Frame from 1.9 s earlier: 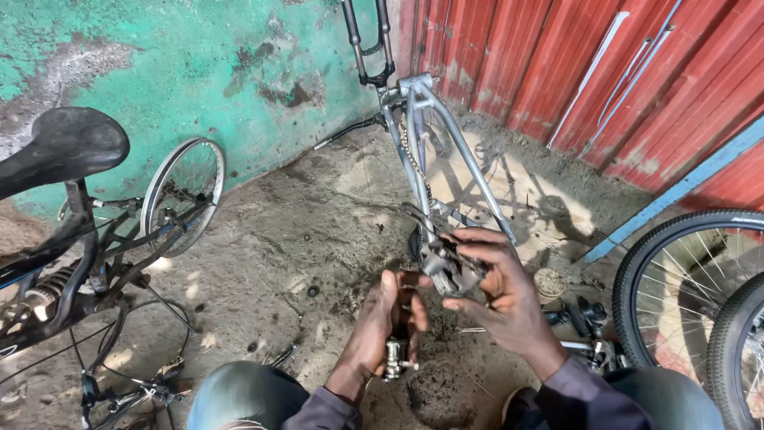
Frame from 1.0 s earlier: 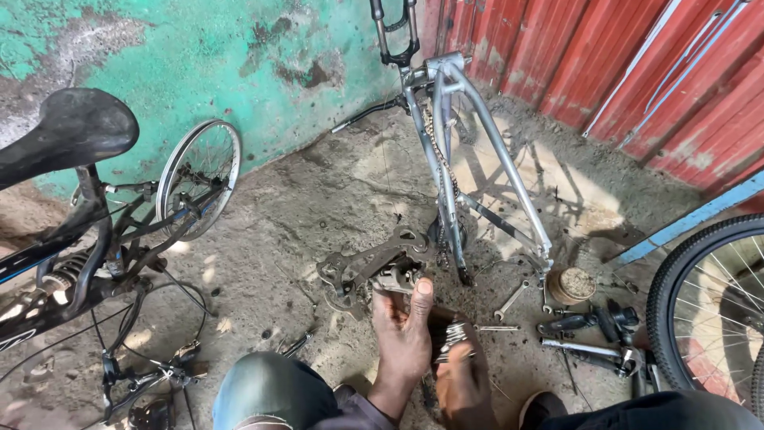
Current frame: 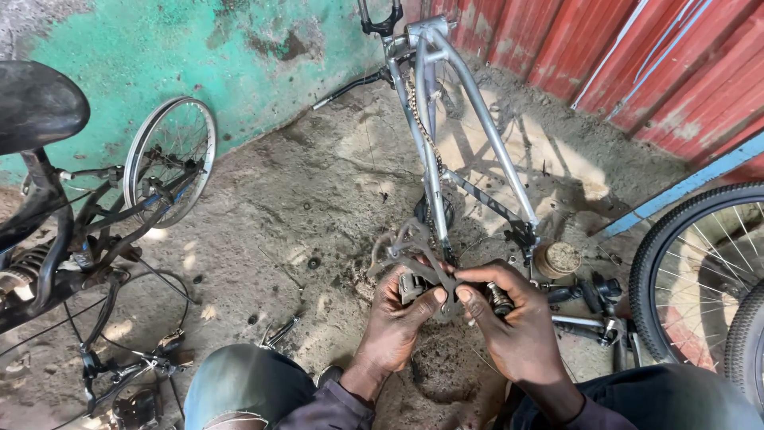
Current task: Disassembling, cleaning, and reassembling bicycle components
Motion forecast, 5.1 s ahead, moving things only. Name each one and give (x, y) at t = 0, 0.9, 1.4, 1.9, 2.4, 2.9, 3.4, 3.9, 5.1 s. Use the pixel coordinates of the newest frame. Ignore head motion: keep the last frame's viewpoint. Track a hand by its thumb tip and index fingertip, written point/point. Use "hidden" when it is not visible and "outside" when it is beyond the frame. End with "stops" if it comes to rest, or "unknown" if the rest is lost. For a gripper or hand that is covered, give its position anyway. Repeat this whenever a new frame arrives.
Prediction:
rear derailleur: (415, 279) (416, 274) (408, 273) (423, 286) (413, 273) (425, 254) (433, 263) (427, 278) (434, 272)
folding multi-tool: (498, 299) (480, 302) (476, 339) (488, 318) (466, 335) (467, 308) (474, 306) (482, 338) (478, 310)
derailleur cage plate: (418, 257) (414, 241) (428, 276) (442, 290) (435, 280) (451, 277) (451, 269) (452, 304) (446, 268)
left hand: (445, 291)/(439, 278) (434, 316)/(397, 244) (426, 286)/(422, 252) (448, 323)/(449, 278) (428, 294)/(415, 239) (431, 290)/(356, 221) (439, 301)/(439, 268) (447, 297)/(438, 270) (443, 283)/(432, 270)
right hand: (460, 292)/(456, 278) (445, 304)/(458, 265) (464, 285)/(449, 301) (489, 260)/(461, 256) (451, 287)/(430, 288) (445, 296)/(439, 298) (449, 294)/(442, 291) (460, 284)/(455, 304) (461, 297)/(456, 287)

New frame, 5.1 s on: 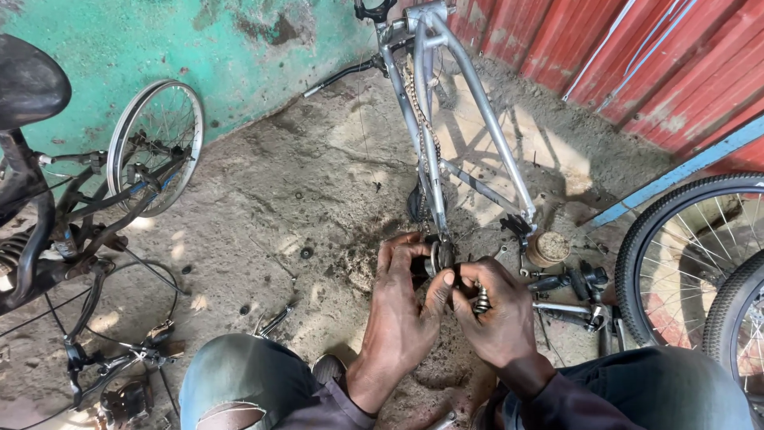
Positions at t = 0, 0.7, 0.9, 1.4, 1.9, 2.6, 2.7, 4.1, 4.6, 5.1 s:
rear derailleur: (434, 262) (404, 258) (402, 256) (435, 279) (443, 296) (439, 317) (431, 322) (399, 254) (425, 278) (470, 317)
folding multi-tool: (477, 299) (479, 309) (468, 324) (524, 283) (542, 272) (474, 327) (463, 335) (475, 344) (520, 300) (536, 280)
derailleur cage plate: (446, 257) (430, 268) (424, 271) (471, 262) (483, 268) hidden hidden (414, 272) (466, 266) (489, 266)
left hand: (446, 272)/(434, 259) (395, 247)/(399, 252) (385, 245)/(395, 244) (417, 264)/(429, 264) (428, 264)/(432, 282) (435, 281)/(445, 284) (423, 274)/(435, 278) (373, 240)/(388, 246) (405, 254)/(422, 261) (463, 292)/(466, 301)
right hand: (461, 286)/(456, 276) (444, 298)/(460, 274) (429, 315)/(442, 286) (502, 258)/(498, 242) (513, 246)/(508, 233) (421, 329)/(424, 302) (411, 336)/(415, 311) (466, 292)/(465, 295) (510, 256)/(519, 245) (520, 243)/(528, 223)

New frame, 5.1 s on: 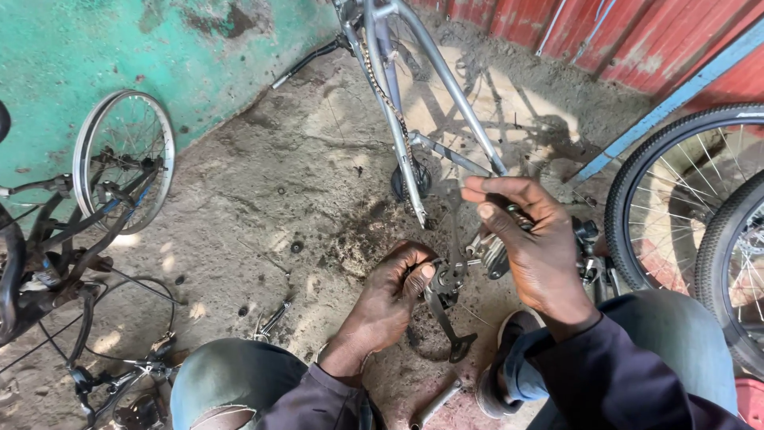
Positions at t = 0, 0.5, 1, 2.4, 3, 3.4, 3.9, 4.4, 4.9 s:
rear derailleur: (439, 289) (420, 277) (379, 273) (423, 292) (438, 299) (441, 296) (442, 314) (421, 292) (331, 260)
folding multi-tool: (499, 244) (479, 262) (434, 300) (494, 251) (492, 271) (495, 270) (477, 268) (458, 265) (427, 341)
derailleur cage plate: (454, 236) (398, 237) (374, 247) (451, 245) (456, 251) (457, 250) (437, 253) (414, 256) hidden
left hand: (431, 265)/(438, 274) (422, 259)/(423, 258) (383, 252)/(378, 241) (417, 254)/(420, 273) (425, 268)/(423, 253) (431, 280)/(436, 264) (438, 294)/(444, 304) (415, 289)/(415, 280) (321, 240)/(328, 240)
right hand: (479, 209)/(486, 187) (439, 242)/(438, 232) (392, 309)/(380, 280) (488, 201)/(484, 192) (458, 233)/(464, 214) (460, 231)/(467, 216) (415, 297)/(409, 273) (422, 267)/(422, 257) (408, 318)/(411, 319)

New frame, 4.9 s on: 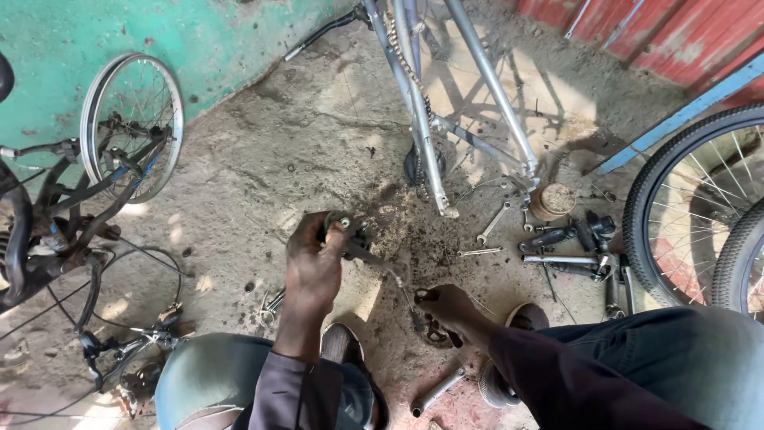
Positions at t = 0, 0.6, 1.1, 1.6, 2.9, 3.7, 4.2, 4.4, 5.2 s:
rear derailleur: (351, 241) (367, 222) (415, 252) (432, 262) (420, 274) (420, 263) (416, 268) (422, 268) (410, 241)
jockey wheel: hidden hidden (422, 230) (443, 241) (437, 256) (438, 247) (435, 252) (437, 251) (423, 286)
left hand: (343, 220)/(349, 221) (350, 213)/(363, 207) (412, 244)/(413, 231) (434, 250)/(435, 240) (425, 248)/(430, 252) (417, 237)/(430, 236) (415, 239)/(430, 236) (420, 242)/(433, 239) (389, 240)/(412, 233)
right hand: (420, 304)/(422, 305) (457, 252)/(459, 241) (420, 240)/(415, 210) (447, 255)/(451, 234) (440, 257)/(431, 238) (445, 251)/(447, 235) (439, 258)/(434, 235) (445, 252)/(451, 234) (439, 288)/(439, 273)

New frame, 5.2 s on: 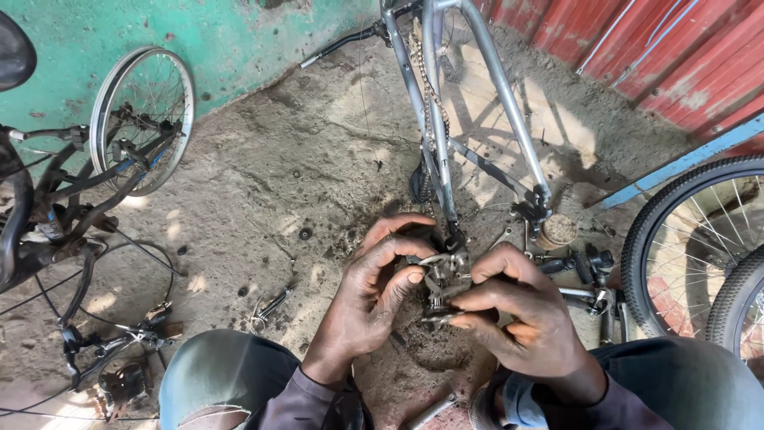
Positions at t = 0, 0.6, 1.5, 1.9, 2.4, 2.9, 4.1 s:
rear derailleur: (434, 272) (419, 282) (428, 294) (430, 297) (428, 294) (426, 296) (421, 284)
jockey wheel: (439, 317) (498, 269) (450, 260) (452, 265) (462, 261) (456, 263) (453, 253)
left hand: (415, 270)/(435, 262) (398, 242)/(422, 260) (447, 274)/(445, 274) (459, 280)/(448, 279) (424, 254)/(442, 266) (445, 267)/(447, 267) (447, 268)/(450, 259)
right hand: (457, 320)/(456, 304) (504, 275)/(515, 270) (463, 274)/(465, 260) (464, 275)/(464, 265) (470, 266)/(473, 258) (467, 272)/(465, 259) (463, 266)/(465, 252)

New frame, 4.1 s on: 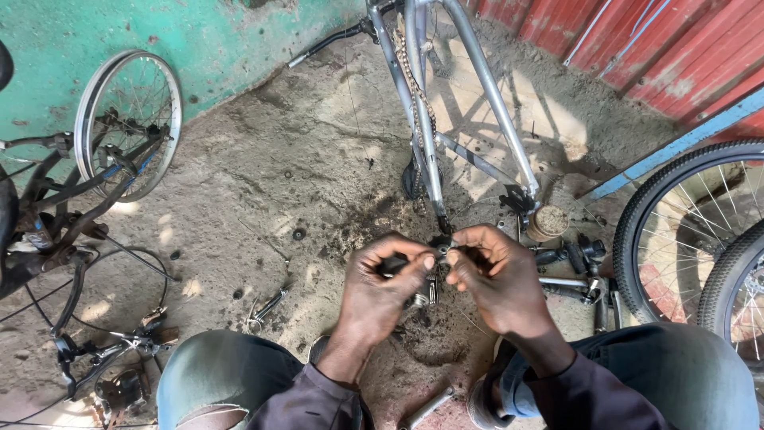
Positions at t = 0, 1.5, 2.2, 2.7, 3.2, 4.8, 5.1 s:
rear derailleur: (408, 279) (416, 289) (327, 232) (311, 181) (304, 180) (397, 265) (403, 264)
left hand: (435, 262)/(437, 253) (437, 268)/(428, 262) (321, 175)/(327, 190) (298, 134)/(312, 161) (286, 131)/(301, 157) (358, 209)/(392, 229) (357, 217)/(398, 229)
right hand: (451, 260)/(453, 245) (450, 277)/(449, 269) (383, 318)/(385, 313) (352, 290)/(350, 285) (367, 271)/(356, 263) (422, 269)/(417, 246) (416, 271)/(417, 244)

